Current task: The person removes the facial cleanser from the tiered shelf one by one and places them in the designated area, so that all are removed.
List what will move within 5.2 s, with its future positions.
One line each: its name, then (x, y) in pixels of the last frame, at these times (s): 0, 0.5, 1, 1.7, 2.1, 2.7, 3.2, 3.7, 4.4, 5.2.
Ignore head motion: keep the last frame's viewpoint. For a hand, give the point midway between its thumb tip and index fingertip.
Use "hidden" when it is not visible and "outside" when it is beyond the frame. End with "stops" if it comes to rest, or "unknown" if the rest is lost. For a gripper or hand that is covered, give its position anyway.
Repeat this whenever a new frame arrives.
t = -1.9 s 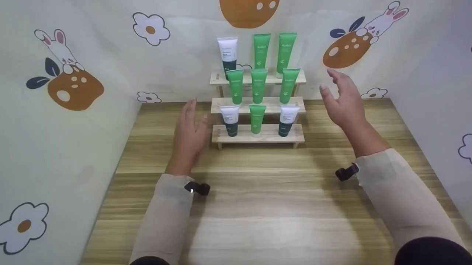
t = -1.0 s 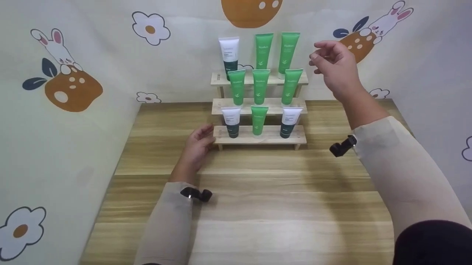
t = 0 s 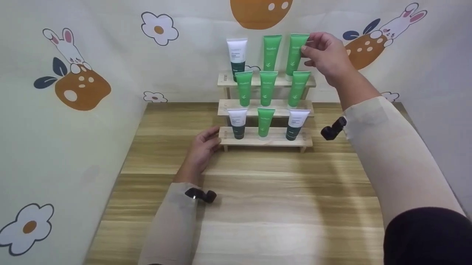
green cleanser tube: (296, 53) (316, 56) (333, 87) (327, 115) (325, 121) stops
right hand: (299, 45) (322, 49) (337, 75) (330, 102) (326, 108) (326, 110) (332, 111) (335, 103) (324, 91) (312, 57)

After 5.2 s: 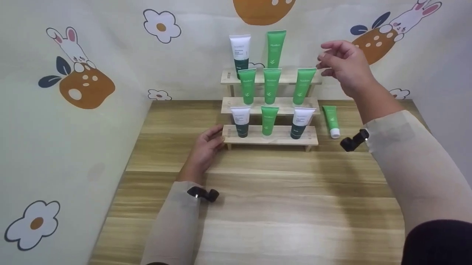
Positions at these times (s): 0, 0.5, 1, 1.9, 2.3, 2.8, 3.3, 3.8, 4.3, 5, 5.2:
green cleanser tube: (274, 51) (274, 51) (274, 51) (288, 52) (308, 52) (330, 54) (346, 71) (353, 97) (353, 110) (350, 117) (350, 118)
right hand: (318, 54) (298, 41) (281, 38) (294, 37) (316, 36) (341, 37) (356, 53) (360, 78) (357, 93) (352, 101) (352, 103)

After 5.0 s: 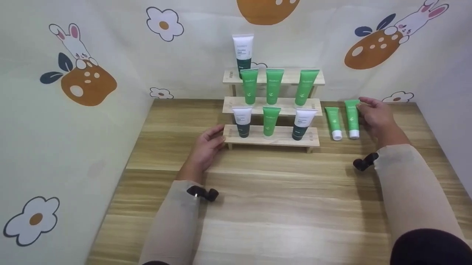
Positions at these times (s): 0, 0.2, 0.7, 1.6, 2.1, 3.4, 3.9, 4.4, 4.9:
right hand: (354, 103) (354, 105) (355, 108) (359, 91) (348, 78) (279, 36) (260, 39) (250, 42) (246, 43)

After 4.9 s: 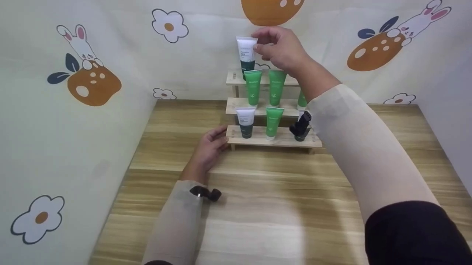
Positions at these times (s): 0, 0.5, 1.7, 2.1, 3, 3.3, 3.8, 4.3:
white and dark green cleanser tube: (247, 57) (257, 56) (325, 54) (350, 59) (380, 105) (382, 116) (380, 123) (377, 125)
right hand: (250, 45) (262, 43) (336, 40) (365, 42) (391, 87) (389, 98) (385, 106) (381, 109)

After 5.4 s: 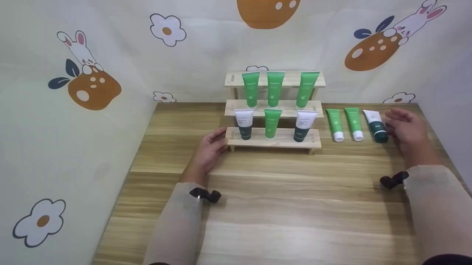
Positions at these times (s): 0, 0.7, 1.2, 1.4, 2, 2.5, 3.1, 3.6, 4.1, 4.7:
green cleanser tube: (306, 89) (306, 89) (306, 89) (306, 89) (306, 89) (306, 89) (306, 89) (306, 89) (321, 90) (345, 92)
right hand: (384, 116) (370, 107) (349, 105) (341, 103) (327, 96) (317, 85) (314, 77) (309, 81) (325, 81) (352, 82)

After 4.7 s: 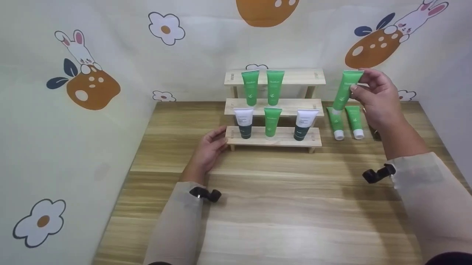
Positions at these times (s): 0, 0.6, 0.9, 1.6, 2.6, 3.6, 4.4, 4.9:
green cleanser tube: (345, 91) (374, 103) (392, 108) (403, 119) (394, 125) stops
right hand: (352, 81) (383, 89) (399, 94) (410, 104) (400, 111) (395, 103) (351, 92) (324, 91)

